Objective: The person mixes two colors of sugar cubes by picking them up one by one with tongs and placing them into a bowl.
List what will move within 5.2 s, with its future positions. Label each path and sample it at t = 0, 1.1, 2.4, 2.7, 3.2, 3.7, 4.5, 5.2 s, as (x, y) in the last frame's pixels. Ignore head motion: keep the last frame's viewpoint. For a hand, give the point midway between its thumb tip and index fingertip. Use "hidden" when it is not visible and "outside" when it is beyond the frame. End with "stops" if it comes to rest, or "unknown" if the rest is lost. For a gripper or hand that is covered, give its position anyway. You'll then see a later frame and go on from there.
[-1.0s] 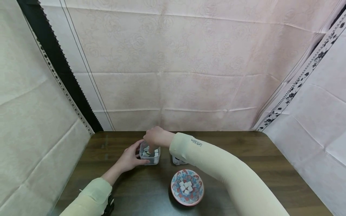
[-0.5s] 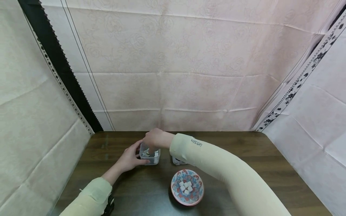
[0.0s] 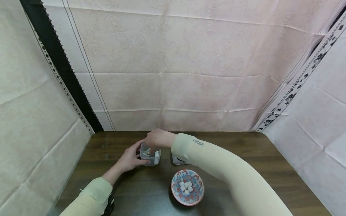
white patterned tongs: (147, 151) (170, 147) (200, 172) (199, 174) (195, 166) (174, 150) (155, 148) (149, 152)
white sugar cube: hidden (160, 150) (189, 175) (188, 178) (186, 181) stops
right hand: (148, 149) (180, 148) (209, 173) (208, 175) (204, 169) (185, 152) (160, 145) (153, 146)

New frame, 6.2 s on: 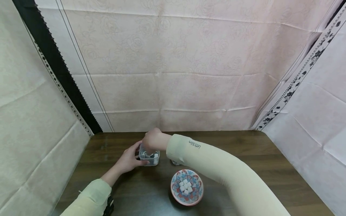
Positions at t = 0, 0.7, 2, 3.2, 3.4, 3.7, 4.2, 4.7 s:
white patterned tongs: (145, 153) (146, 153) (148, 150) (171, 148) (180, 154) (189, 163) (192, 174) (189, 180)
white sugar cube: hidden hidden hidden (162, 148) (170, 154) (179, 163) (182, 176) (179, 184)
right hand: (148, 148) (149, 148) (154, 148) (183, 148) (193, 154) (201, 163) (203, 174) (200, 178)

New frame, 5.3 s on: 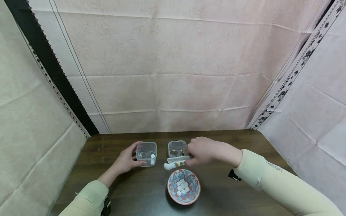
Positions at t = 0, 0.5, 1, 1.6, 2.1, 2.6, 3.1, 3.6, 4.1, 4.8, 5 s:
white patterned tongs: (177, 163) (160, 150) (151, 148) (147, 152) (144, 153) (143, 154) (144, 154) (143, 154) (144, 151) (156, 145) (165, 147)
white sugar cube: (152, 156) (152, 156) (152, 156) (152, 156) (152, 156) hidden hidden hidden hidden (150, 146) (158, 148)
right hand: (189, 161) (171, 149) (160, 145) (152, 148) (149, 147) (147, 148) (148, 148) (149, 149) (151, 147) (167, 142) (177, 144)

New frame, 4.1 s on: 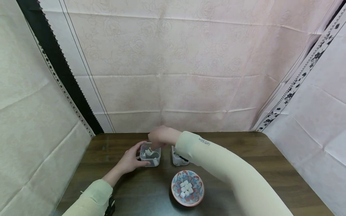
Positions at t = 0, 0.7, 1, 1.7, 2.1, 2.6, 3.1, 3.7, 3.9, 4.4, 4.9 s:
white patterned tongs: (149, 151) (161, 145) (170, 148) (195, 166) (197, 176) (197, 182) (196, 176) (184, 154) (176, 148) (160, 142) (155, 149)
white sugar cube: hidden (154, 146) (162, 149) (185, 167) (188, 177) (188, 183) hidden hidden hidden hidden hidden
right hand: (155, 147) (171, 143) (181, 145) (208, 167) (210, 176) (208, 181) (208, 176) (196, 155) (189, 147) (171, 139) (162, 145)

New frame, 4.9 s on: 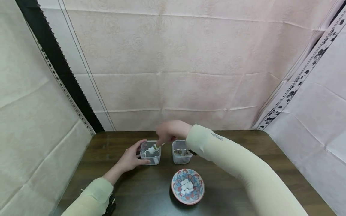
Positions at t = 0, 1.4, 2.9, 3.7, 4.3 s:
white patterned tongs: (155, 148) (149, 153) (168, 148) (188, 164) (193, 179)
white sugar cube: hidden hidden (160, 149) (177, 165) (183, 180)
right hand: (162, 143) (156, 150) (178, 146) (200, 165) (205, 180)

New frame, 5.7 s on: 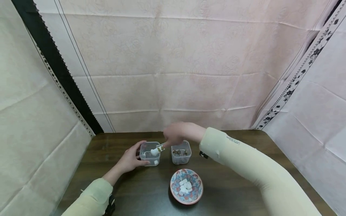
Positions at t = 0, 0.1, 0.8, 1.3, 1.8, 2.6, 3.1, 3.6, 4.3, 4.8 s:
white patterned tongs: (159, 149) (156, 149) (152, 153) (151, 155) (151, 154) (156, 146) (169, 151) (182, 166) (183, 179) (185, 175)
white sugar cube: (156, 162) (156, 162) (156, 162) hidden hidden (149, 149) (162, 154) (174, 169) (175, 182) (178, 187)
right hand: (169, 146) (166, 146) (154, 148) (154, 152) (153, 151) (166, 143) (181, 148) (194, 163) (194, 175) (199, 172)

